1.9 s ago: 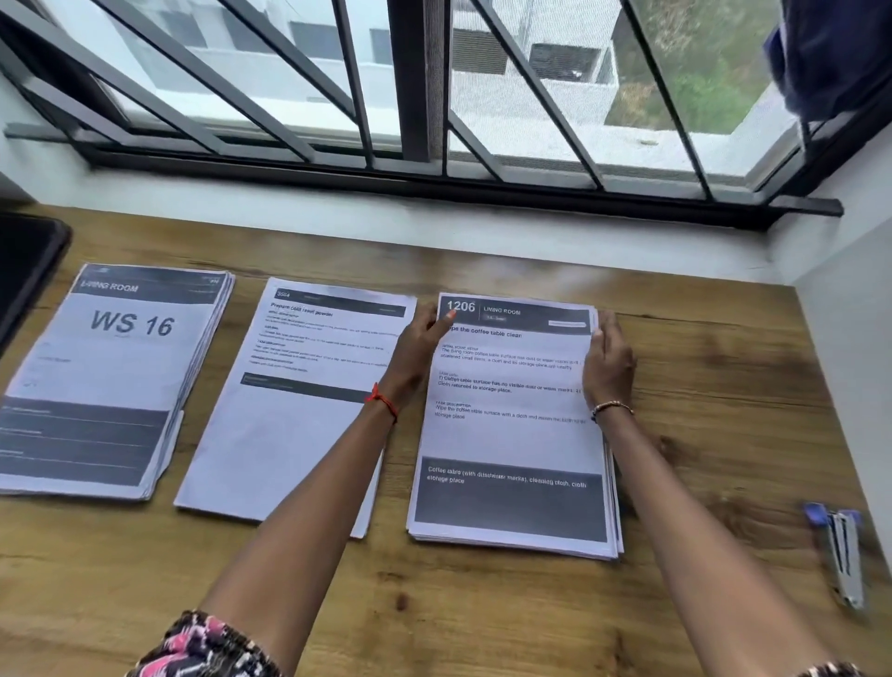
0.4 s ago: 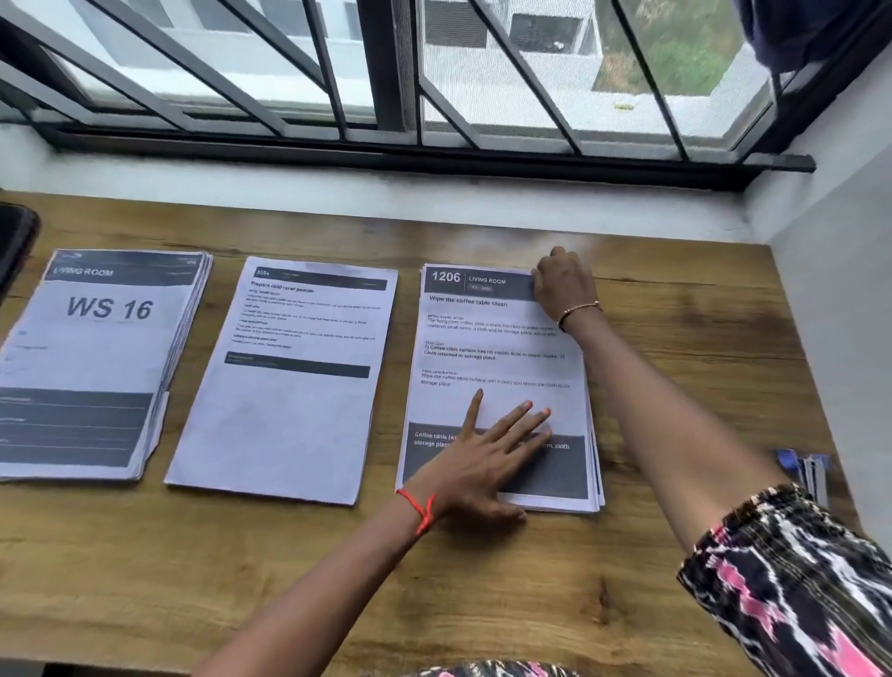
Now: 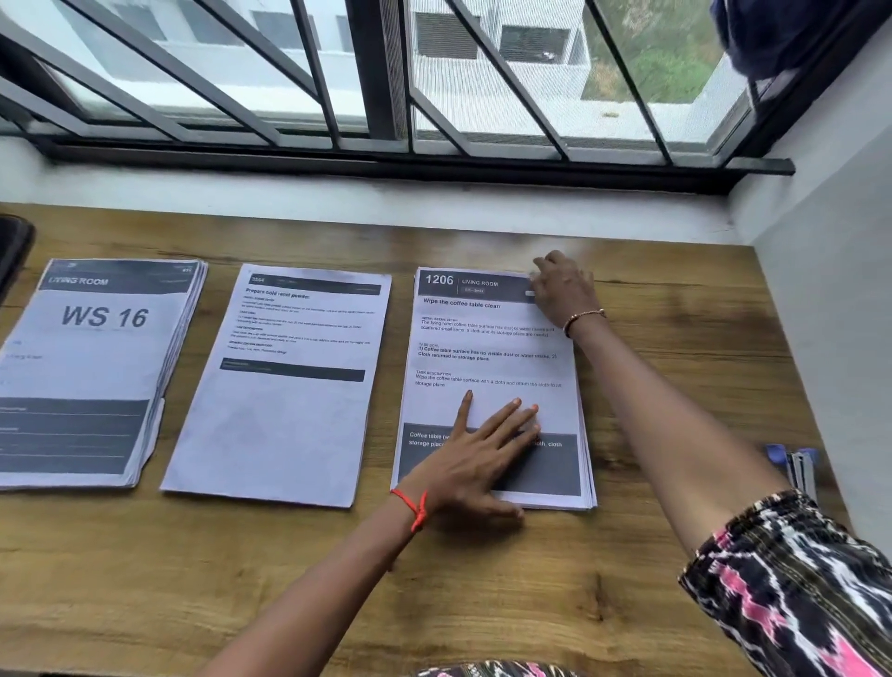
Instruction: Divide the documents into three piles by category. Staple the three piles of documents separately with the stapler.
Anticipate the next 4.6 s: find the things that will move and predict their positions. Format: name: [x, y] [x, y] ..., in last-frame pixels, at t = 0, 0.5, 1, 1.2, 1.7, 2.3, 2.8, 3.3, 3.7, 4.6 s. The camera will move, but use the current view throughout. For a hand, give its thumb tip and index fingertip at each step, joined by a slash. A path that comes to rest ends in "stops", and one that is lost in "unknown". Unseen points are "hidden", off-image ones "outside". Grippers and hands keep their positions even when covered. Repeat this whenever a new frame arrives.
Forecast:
silver and blue stapler: [800, 472] [800, 472] [800, 472] [800, 472] [800, 472] [800, 472] [800, 472] [800, 472] [791, 475] [712, 439]
left hand: [527, 509]/[534, 416] [432, 380]/[416, 340] [433, 389]/[419, 355] [431, 386]/[414, 354] [433, 393]/[426, 358] [431, 314]/[430, 315] [435, 313]/[439, 308] [479, 335]/[445, 297] [549, 374]/[532, 341] [478, 409]/[475, 386]
right hand: [539, 272]/[538, 265] [580, 369]/[596, 351] [547, 398]/[578, 357] [551, 393]/[585, 358] [564, 387]/[584, 358] [552, 308]/[571, 289] [549, 313]/[570, 291] [706, 383]/[740, 350] [756, 501]/[797, 484] [777, 511]/[698, 421]

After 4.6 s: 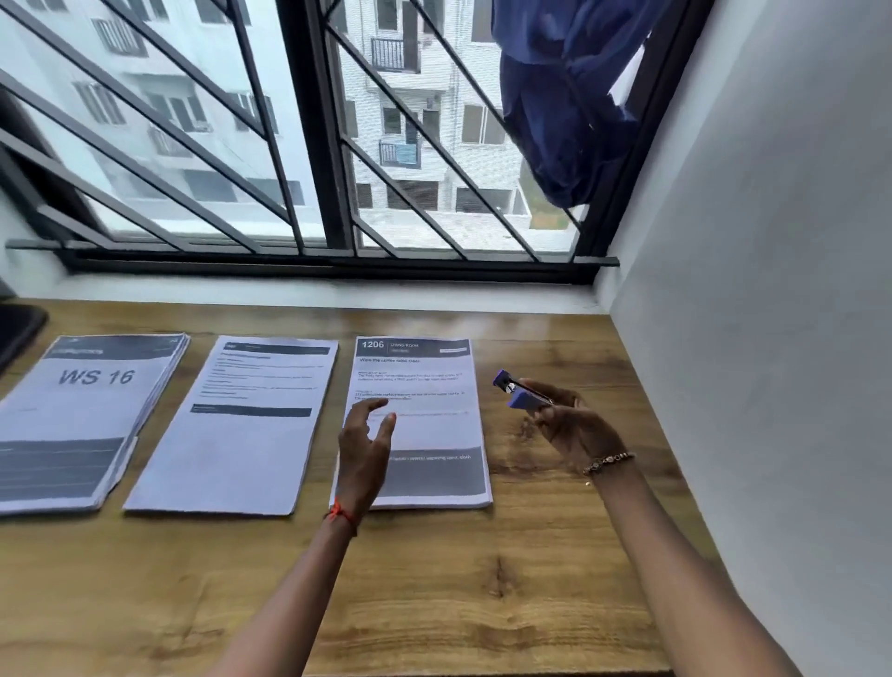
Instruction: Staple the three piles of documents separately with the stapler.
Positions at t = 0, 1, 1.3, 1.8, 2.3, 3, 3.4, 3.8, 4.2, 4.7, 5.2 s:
silver and blue stapler: [527, 395] [400, 339] [398, 354] [397, 353] [399, 315] [375, 318] [371, 323] [362, 323] [392, 306] [377, 308] [379, 301]
left hand: [391, 413]/[391, 399] [353, 365]/[349, 369] [352, 360]/[341, 359] [361, 357]/[361, 356] [360, 358]/[355, 340] [356, 351]/[344, 332] [356, 358]/[353, 344] [359, 357]/[353, 336] [360, 353]/[355, 340] [354, 352]/[355, 348] [355, 351]/[360, 348]
right hand: [548, 417]/[518, 385] [396, 335]/[400, 336] [390, 353]/[395, 352] [390, 352]/[397, 351] [397, 318]/[401, 313] [367, 317]/[371, 328] [368, 328]/[371, 331] [357, 327]/[366, 334] [388, 297]/[383, 302] [371, 314]/[373, 307] [371, 305]/[375, 300]

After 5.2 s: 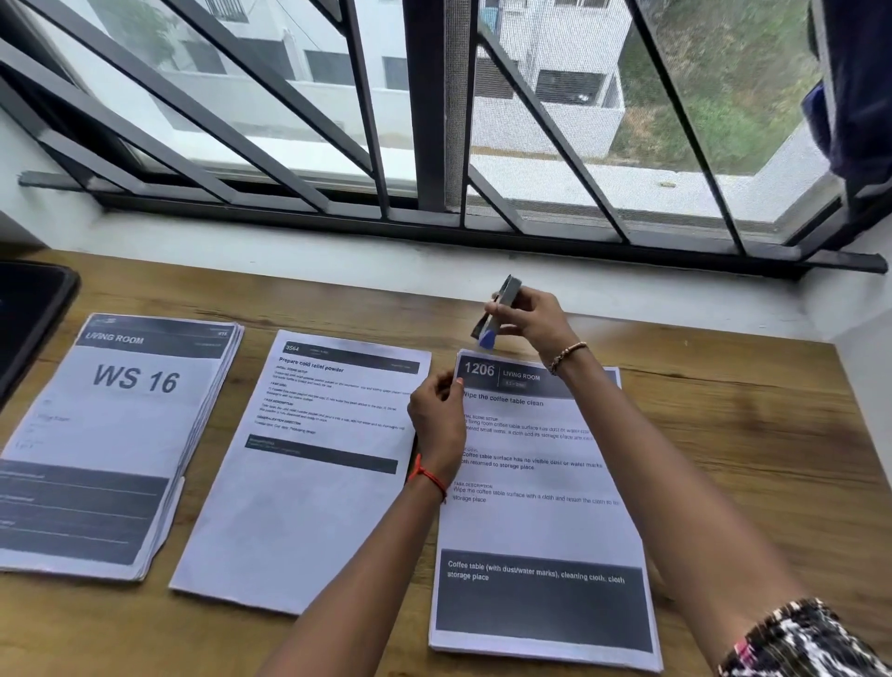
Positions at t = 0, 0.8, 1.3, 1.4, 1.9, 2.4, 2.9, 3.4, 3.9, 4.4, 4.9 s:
silver and blue stapler: [496, 310] [479, 349] [485, 347] [483, 346] [484, 347] [496, 338] [523, 313] [431, 335] [425, 377] [411, 377] [426, 371]
left hand: [456, 377]/[462, 371] [462, 365]/[472, 369] [494, 378]/[492, 373] [492, 374]/[492, 374] [491, 371]/[488, 381] [497, 397]/[492, 371] [476, 377]/[484, 379] [348, 369]/[353, 355] [252, 382]/[257, 390] [254, 389]/[259, 393] [260, 377]/[276, 381]
right hand: [483, 312]/[489, 305] [468, 350]/[471, 349] [477, 349]/[477, 345] [474, 350]/[477, 344] [473, 349]/[480, 347] [485, 327]/[496, 342] [530, 286]/[521, 299] [429, 305]/[420, 320] [411, 382]/[436, 369] [403, 379]/[414, 373] [417, 370]/[423, 365]

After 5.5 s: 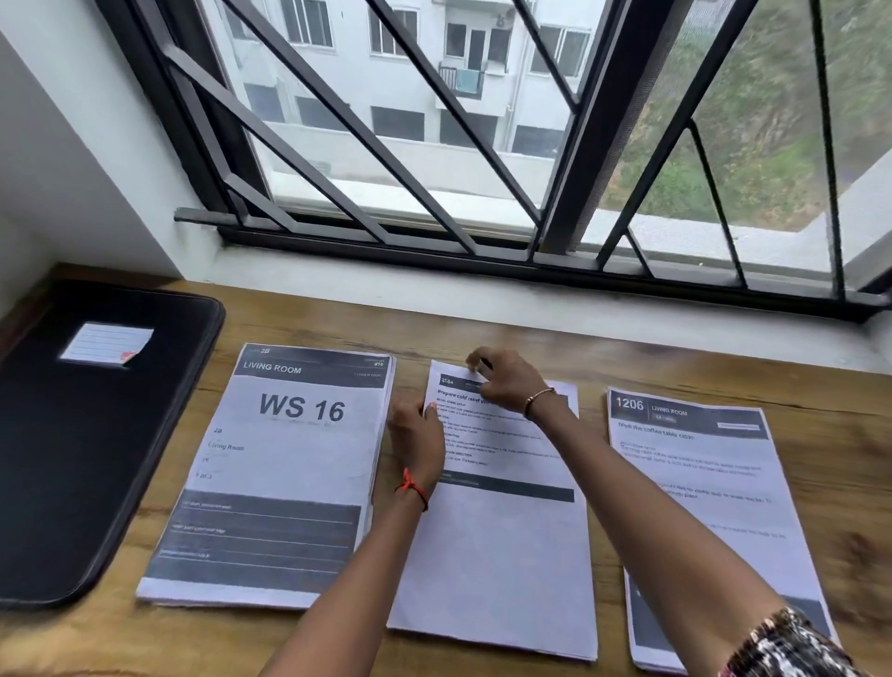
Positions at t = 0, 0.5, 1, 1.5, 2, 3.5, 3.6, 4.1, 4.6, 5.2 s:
silver and blue stapler: [484, 367] [478, 360] [496, 368] [486, 347] [471, 338] [454, 361] [457, 360] [500, 343] [456, 418] [384, 452]
left hand: [426, 402]/[431, 402] [425, 402]/[432, 408] [426, 401]/[438, 406] [429, 387]/[431, 390] [428, 386]/[429, 385] [464, 385]/[455, 391] [472, 388]/[458, 387] [450, 404]/[423, 371] [354, 455]/[356, 429] [208, 481]/[211, 450]
right hand: [487, 384]/[470, 364] [476, 376]/[464, 367] [484, 364]/[478, 343] [489, 330]/[495, 335] [464, 331]/[465, 323] [438, 350]/[450, 356] [444, 343]/[451, 352] [518, 327]/[514, 335] [451, 393]/[465, 399] [374, 441]/[374, 444]

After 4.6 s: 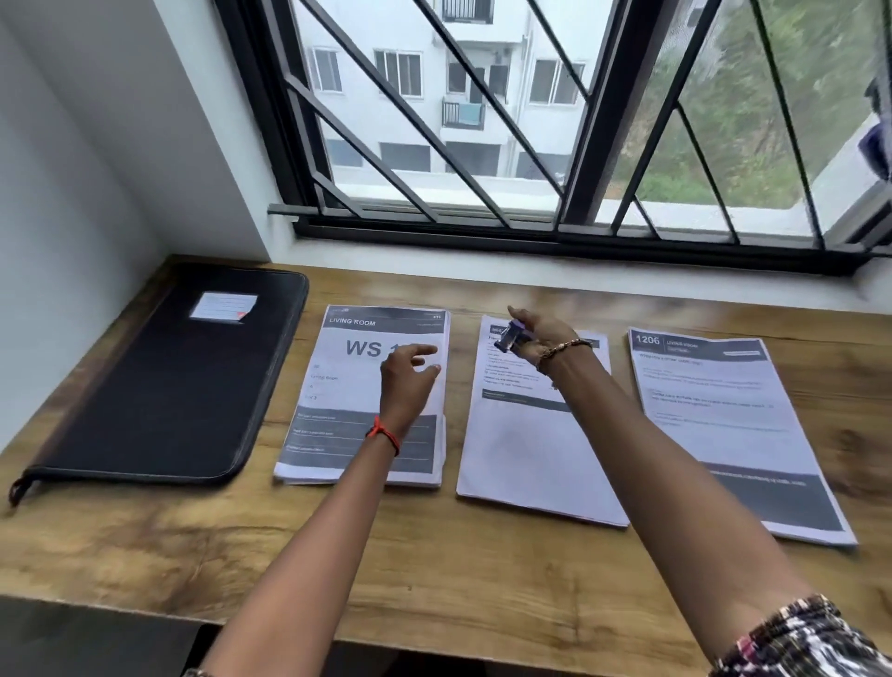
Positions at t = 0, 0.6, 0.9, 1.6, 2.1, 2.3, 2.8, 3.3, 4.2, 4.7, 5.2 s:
silver and blue stapler: [513, 335] [457, 366] [462, 342] [442, 340] [446, 322] [445, 313] [447, 302] [347, 292] [353, 295] [357, 298] [374, 280]
left hand: [436, 365]/[435, 348] [325, 390]/[322, 372] [313, 372]/[309, 368] [318, 360]/[303, 355] [322, 341]/[306, 345] [326, 331]/[306, 335] [335, 329]/[323, 335] [352, 342]/[334, 324] [325, 325]/[322, 326] [332, 320]/[327, 321] [332, 325]/[332, 328]
right hand: [507, 318]/[520, 317] [448, 359]/[450, 358] [453, 349]/[456, 349] [445, 354]/[438, 351] [442, 330]/[440, 334] [442, 325]/[438, 328] [443, 310]/[444, 313] [351, 300]/[351, 299] [354, 306]/[354, 301] [357, 308]/[357, 302] [371, 262]/[361, 274]

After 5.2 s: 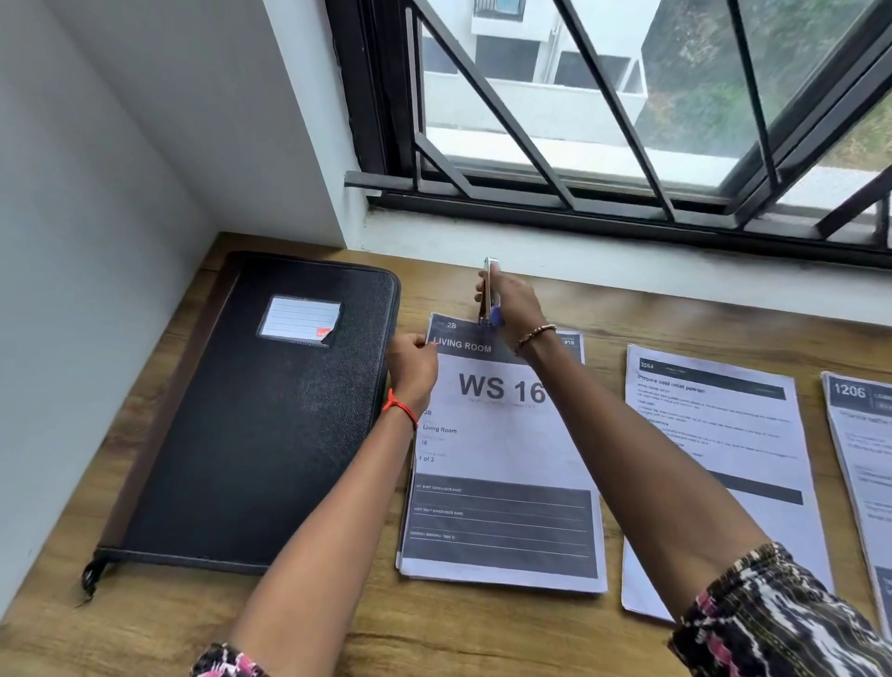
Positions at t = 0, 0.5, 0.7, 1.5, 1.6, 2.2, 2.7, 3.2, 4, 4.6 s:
silver and blue stapler: [491, 292] [460, 284] [460, 287] [449, 309] [448, 308] [448, 310] [451, 311] [471, 283] [682, 381] outside
left hand: [432, 345]/[439, 356] [431, 345]/[437, 359] [431, 345]/[438, 358] [428, 343]/[433, 341] [428, 343]/[434, 339] [448, 328]/[448, 343] [459, 337]/[454, 340] [460, 321]/[458, 330] [629, 402]/[632, 350] outside
right hand: [487, 267]/[474, 283] [462, 267]/[457, 267] [461, 269]/[456, 275] [445, 294]/[442, 300] [443, 295]/[441, 303] [440, 300]/[449, 310] [442, 299]/[452, 307] [481, 267]/[472, 271] [671, 375]/[697, 383] outside

